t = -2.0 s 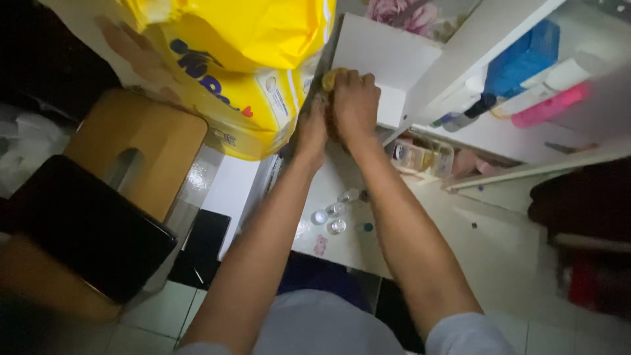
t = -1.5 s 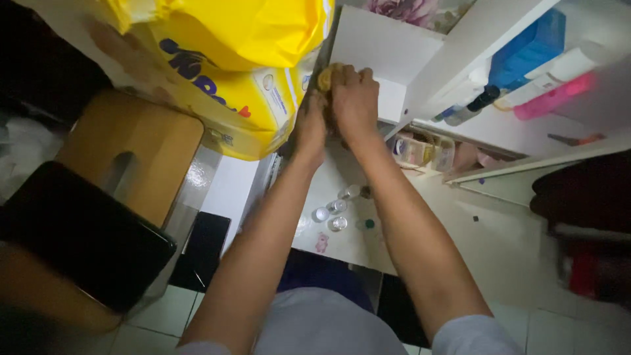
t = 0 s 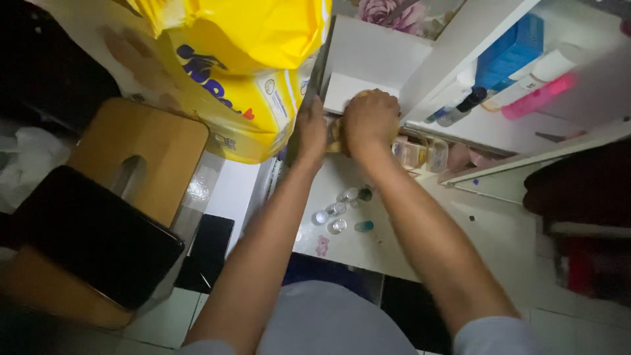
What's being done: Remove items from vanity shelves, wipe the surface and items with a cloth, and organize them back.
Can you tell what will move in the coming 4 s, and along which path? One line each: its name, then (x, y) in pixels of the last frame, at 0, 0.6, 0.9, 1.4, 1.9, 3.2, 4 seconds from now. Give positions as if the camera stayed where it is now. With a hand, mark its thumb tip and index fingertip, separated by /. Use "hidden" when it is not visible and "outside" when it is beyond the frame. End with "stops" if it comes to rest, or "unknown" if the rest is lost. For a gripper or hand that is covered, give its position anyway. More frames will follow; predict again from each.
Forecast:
yellow cloth: (340, 133) (349, 123) (380, 66) (372, 73) (371, 58) (422, 57) (429, 58)
left hand: (315, 98)/(322, 101) (329, 102)/(328, 105) (355, 95)/(331, 76) (356, 87)/(347, 71) (359, 82)/(355, 73) (390, 78)/(405, 68) (413, 70)/(427, 51)
right hand: (361, 104)/(369, 105) (372, 106)/(375, 102) (402, 61)/(416, 40) (370, 94)/(383, 75) (377, 81)/(390, 63) (402, 77)/(422, 66) (401, 97)/(440, 60)

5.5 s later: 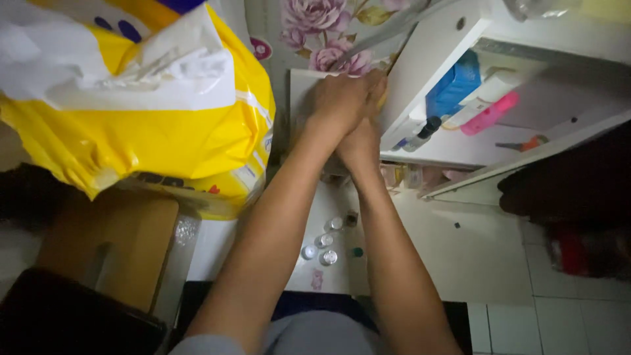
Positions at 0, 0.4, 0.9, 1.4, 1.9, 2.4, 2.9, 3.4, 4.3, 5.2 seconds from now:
yellow cloth: (378, 91) (360, 106) (370, 92) (367, 95) (369, 94) (373, 74) (301, 123) (303, 123) (290, 135) (320, 80)
left hand: (374, 90)/(372, 82) (359, 119)/(372, 100) (378, 90)/(365, 91) (373, 110)/(381, 89) (358, 118)/(370, 90) (369, 88)/(382, 65) (373, 81)/(371, 79) (378, 76)/(372, 75) (357, 76)/(358, 69) (313, 73)/(309, 54)
right hand: (319, 109)/(339, 87) (322, 137)/(371, 101) (324, 106)/(368, 74) (329, 134)/(344, 115) (325, 130)/(340, 112) (331, 107)/(347, 86) (333, 108)/(347, 87) (340, 106)/(343, 94) (315, 106)/(326, 87) (288, 108)/(317, 66)

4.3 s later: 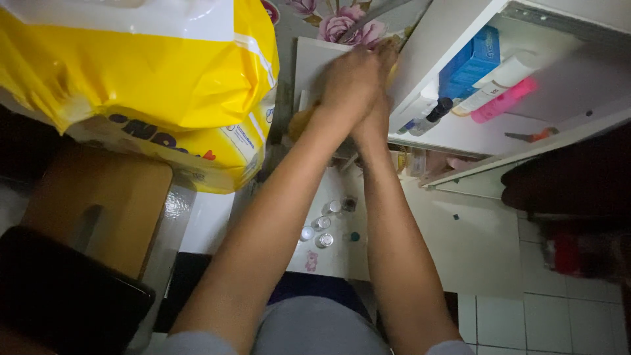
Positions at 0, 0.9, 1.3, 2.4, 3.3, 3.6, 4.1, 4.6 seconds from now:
yellow cloth: (304, 120) (343, 64) (309, 44) (296, 42) (304, 40) (333, 45) (307, 42) (307, 77)
left hand: (382, 63)/(382, 56) (337, 55)/(334, 34) (313, 45)/(308, 35) (300, 42)/(290, 34) (317, 47)/(310, 65) (338, 54)/(331, 40) (313, 48)/(305, 43) (323, 90)/(312, 66)
right hand: (332, 91)/(346, 72) (305, 91)/(339, 48) (294, 93)/(310, 62) (296, 92)/(304, 65) (300, 83)/(309, 41) (320, 85)/(337, 61) (304, 87)/(316, 70) (307, 114)/(313, 78)

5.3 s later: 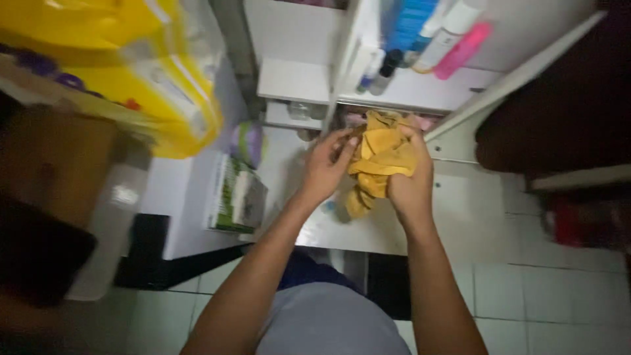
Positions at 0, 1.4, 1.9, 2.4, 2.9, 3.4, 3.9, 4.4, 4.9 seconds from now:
yellow cloth: (380, 158) (378, 215) (378, 215) (374, 219) (378, 255) (399, 265) (425, 278) (426, 278) (422, 267)
small clear bottle with blue cap: (328, 201) (328, 201) (337, 219) (336, 226) (352, 218) (362, 202) (374, 182) (374, 193) (381, 176)
left hand: (354, 142)/(353, 131) (322, 233)/(320, 218) (332, 243)/(322, 219) (340, 240)/(334, 225) (359, 238)/(356, 219) (383, 224)/(382, 207) (390, 198)/(415, 187) (404, 197)/(407, 192) (416, 196)/(424, 191)
right hand: (389, 158)/(390, 130) (334, 234)/(334, 209) (333, 232)/(336, 224) (363, 237)/(362, 220) (380, 229)/(381, 219) (402, 228)/(397, 216) (438, 230)/(438, 204) (435, 224)/(436, 208) (442, 200)/(431, 185)

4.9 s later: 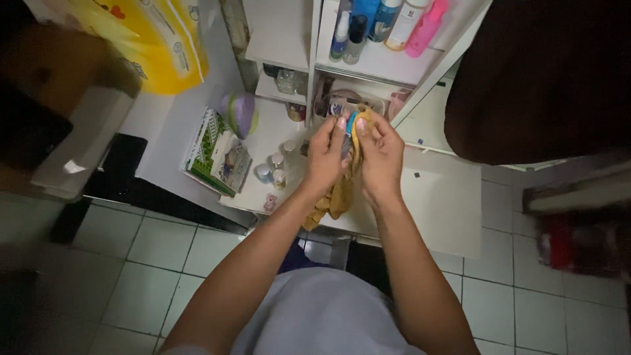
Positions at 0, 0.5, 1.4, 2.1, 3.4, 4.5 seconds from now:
yellow cloth: (340, 187) (361, 163) (358, 174) (357, 181) (377, 177) (359, 182)
small clear bottle with blue cap: (348, 136) (371, 121) (362, 127) (367, 131) (368, 133) (370, 123)
left hand: (343, 121)/(354, 120) (354, 115)/(359, 125) (353, 112)/(347, 105) (358, 121)/(356, 105) (359, 111)/(380, 109) (362, 100)/(372, 83)
right hand: (361, 122)/(356, 110) (375, 123)/(391, 104) (380, 127)/(380, 112) (384, 133)/(388, 130) (434, 126)/(443, 121) (382, 133)/(388, 127)

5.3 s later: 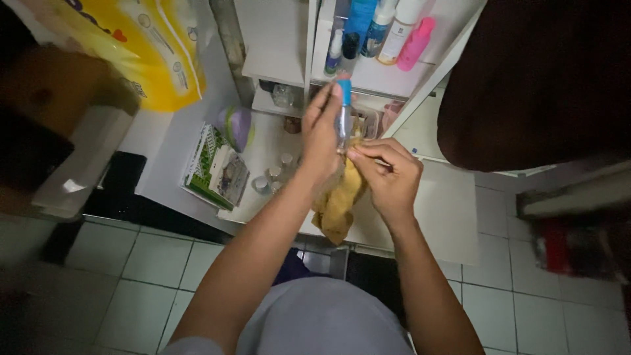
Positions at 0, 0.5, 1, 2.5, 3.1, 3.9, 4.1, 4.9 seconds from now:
yellow cloth: (341, 197) (337, 203) (304, 190) stops
small clear bottle with blue cap: (343, 113) (331, 126) (298, 106) (269, 27) (271, 34) (283, 43) stops
clear glass bottle with dark top: (300, 163) (300, 163) (300, 163) (300, 163) (300, 163) (300, 163) (302, 170) (324, 186)
left hand: (337, 89)/(347, 78) (322, 111)/(330, 91) (284, 99)/(290, 71) (252, 23)/outside (251, 47)/(252, 28) (245, 110)/(243, 99) (258, 133)/(258, 123) (305, 148)/(315, 160)
right hand: (356, 154)/(360, 147) (352, 153)/(355, 150) (289, 131)/(299, 110) (255, 81)/(271, 63) (262, 88)/(275, 73) (278, 161)/(279, 142) (279, 161)/(281, 148) (315, 168)/(323, 151)

